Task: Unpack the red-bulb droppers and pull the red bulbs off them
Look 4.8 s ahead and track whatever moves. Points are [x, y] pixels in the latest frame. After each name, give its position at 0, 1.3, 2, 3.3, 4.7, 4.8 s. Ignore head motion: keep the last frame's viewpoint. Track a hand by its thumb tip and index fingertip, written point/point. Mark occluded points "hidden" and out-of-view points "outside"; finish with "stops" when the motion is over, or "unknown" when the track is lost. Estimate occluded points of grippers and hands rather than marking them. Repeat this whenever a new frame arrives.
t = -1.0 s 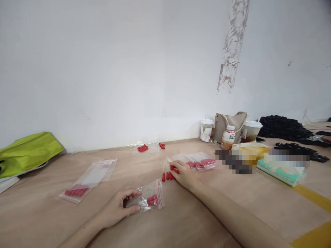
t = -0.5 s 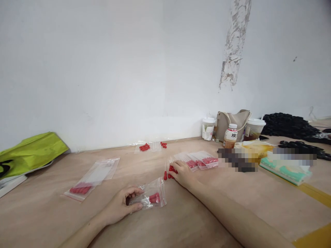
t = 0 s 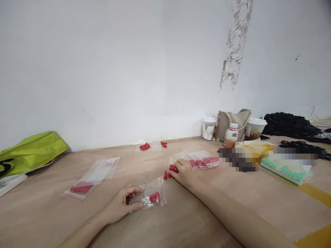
clear zip bag: [149, 195] [148, 196] [142, 195] [127, 202] [123, 200] [116, 195]
bunch of red-bulb droppers: [151, 198] [153, 199] [165, 178] [164, 172] hidden hidden
left hand: [142, 204]/[144, 193] [145, 208]/[153, 191] [137, 205]/[141, 187] [134, 183]/[132, 176] [127, 179]/[122, 181] [118, 174]/[111, 171]
right hand: [169, 172]/[175, 170] [158, 205]/[159, 194] [170, 177]/[168, 172] [159, 174]/[159, 170] [163, 184]/[158, 181] [163, 184]/[159, 181]

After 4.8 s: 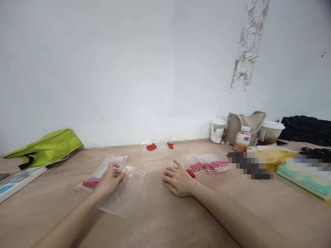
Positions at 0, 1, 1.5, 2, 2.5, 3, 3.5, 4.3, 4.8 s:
clear zip bag: [124, 192] [109, 172] stops
clear zip bag of red-bulb droppers: [98, 176] [85, 183] [80, 185] [134, 236] [152, 224] [158, 198] [158, 202] stops
right hand: [169, 185]/[165, 182] [182, 192]/[180, 194] [182, 192]/[180, 194] [182, 192]/[181, 194] [177, 200]/[176, 199] [172, 191]/[173, 195] [170, 192]/[173, 195] [177, 195]/[173, 192] [175, 191]/[173, 196]

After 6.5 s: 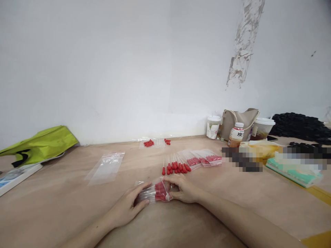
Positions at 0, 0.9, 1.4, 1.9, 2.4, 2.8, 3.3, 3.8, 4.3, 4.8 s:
clear zip bag of red-bulb droppers: [153, 192] [152, 193] [152, 193] [152, 193] [149, 194] [149, 194] [149, 194] [148, 195] [150, 196] [148, 199]
bunch of red-bulb droppers: [157, 196] [157, 194] [160, 193] [169, 180] [170, 155] [164, 163] [165, 168] stops
left hand: [147, 200]/[151, 184] [147, 197]/[152, 188] [147, 197]/[153, 190] [144, 197]/[151, 190] [148, 177]/[152, 173] [161, 159]/[162, 165] [165, 165]/[162, 168] [162, 165]/[158, 168] [151, 193]/[157, 184] [158, 169]/[157, 167]
right hand: [167, 198]/[161, 184] [166, 201]/[163, 191] [167, 202]/[165, 190] [178, 181]/[177, 173] [170, 157]/[173, 154] [162, 167]/[161, 163] [170, 171]/[171, 172] [170, 186]/[167, 189] [168, 193]/[165, 191] [164, 196]/[164, 191]

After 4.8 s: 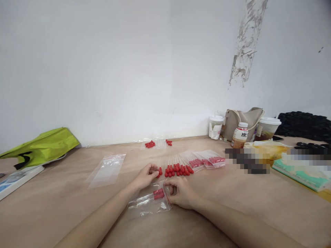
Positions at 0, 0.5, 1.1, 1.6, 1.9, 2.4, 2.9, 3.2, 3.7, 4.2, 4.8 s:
clear zip bag of red-bulb droppers: [149, 202] [153, 200] [157, 200] [154, 207] [153, 209] [149, 212] [147, 213] [147, 213] [147, 213] [146, 214] [104, 177]
bunch of red-bulb droppers: [155, 196] [155, 199] [170, 194] [188, 166] [172, 151] [163, 163] [165, 167] [164, 169] [164, 169] [164, 169] hidden
left hand: [160, 171]/[158, 169] [149, 209]/[156, 189] [150, 208]/[160, 190] [150, 217]/[160, 196] [151, 222]/[158, 197] [152, 204]/[156, 188] [157, 165]/[157, 161] [158, 167]/[158, 162] [154, 168]/[154, 166] [155, 191]/[154, 187] [104, 167]/[99, 169]
right hand: [166, 199]/[165, 194] [162, 208]/[164, 197] [178, 196]/[174, 185] [193, 160]/[191, 156] [175, 150]/[173, 149] [163, 163]/[161, 163] [163, 167]/[166, 168] [167, 170]/[170, 173] [183, 185]/[185, 188] [173, 227]/[160, 211] [214, 156]/[216, 156]

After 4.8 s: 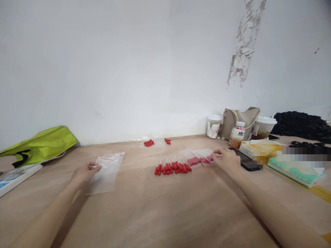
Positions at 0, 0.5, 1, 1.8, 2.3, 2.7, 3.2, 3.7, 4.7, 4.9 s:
clear zip bag of red-bulb droppers: [209, 156] [209, 156] [216, 154] [157, 203] [157, 207] [155, 211] [156, 211] [155, 212] [154, 206] [155, 208]
left hand: [103, 165]/[98, 167] [110, 161]/[103, 158] [150, 184]/[153, 172] [160, 187]/[160, 178] [162, 195]/[166, 187] [168, 192]/[176, 193] [170, 191]/[170, 196] [170, 191]/[173, 194] [166, 188]/[170, 191] [169, 190]/[171, 193]
right hand: [212, 155]/[214, 155] [213, 155]/[224, 154] [222, 146]/[226, 151] [165, 177]/[169, 182] [173, 198]/[171, 190] [170, 198]/[176, 184] [174, 196]/[176, 184] [174, 196]/[177, 184] [176, 191]/[171, 195] [176, 192]/[172, 196]

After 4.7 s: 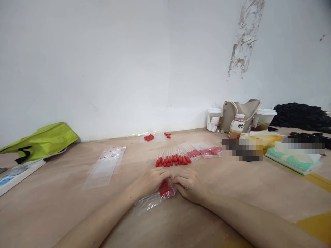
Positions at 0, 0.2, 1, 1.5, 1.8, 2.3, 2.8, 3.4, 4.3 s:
clear zip bag of red-bulb droppers: [156, 195] [156, 197] [157, 200] [157, 215] [176, 207] [165, 189] stops
bunch of red-bulb droppers: hidden hidden hidden hidden hidden [160, 194] [159, 191] [159, 188] [149, 185]
left hand: [166, 179]/[171, 181] [169, 181]/[171, 183] [170, 183]/[166, 187] [166, 185]/[163, 190] [161, 178]/[156, 185] [150, 182]/[150, 186] [157, 198]/[155, 190] [155, 197]/[154, 192] [148, 187]/[151, 184]
right hand: [176, 181]/[172, 186] [176, 182]/[173, 186] [173, 183]/[177, 188] [177, 179]/[175, 183] [180, 175]/[181, 173] [180, 197]/[175, 182] [179, 188]/[182, 184] [178, 186]/[182, 181] [180, 186]/[180, 180]

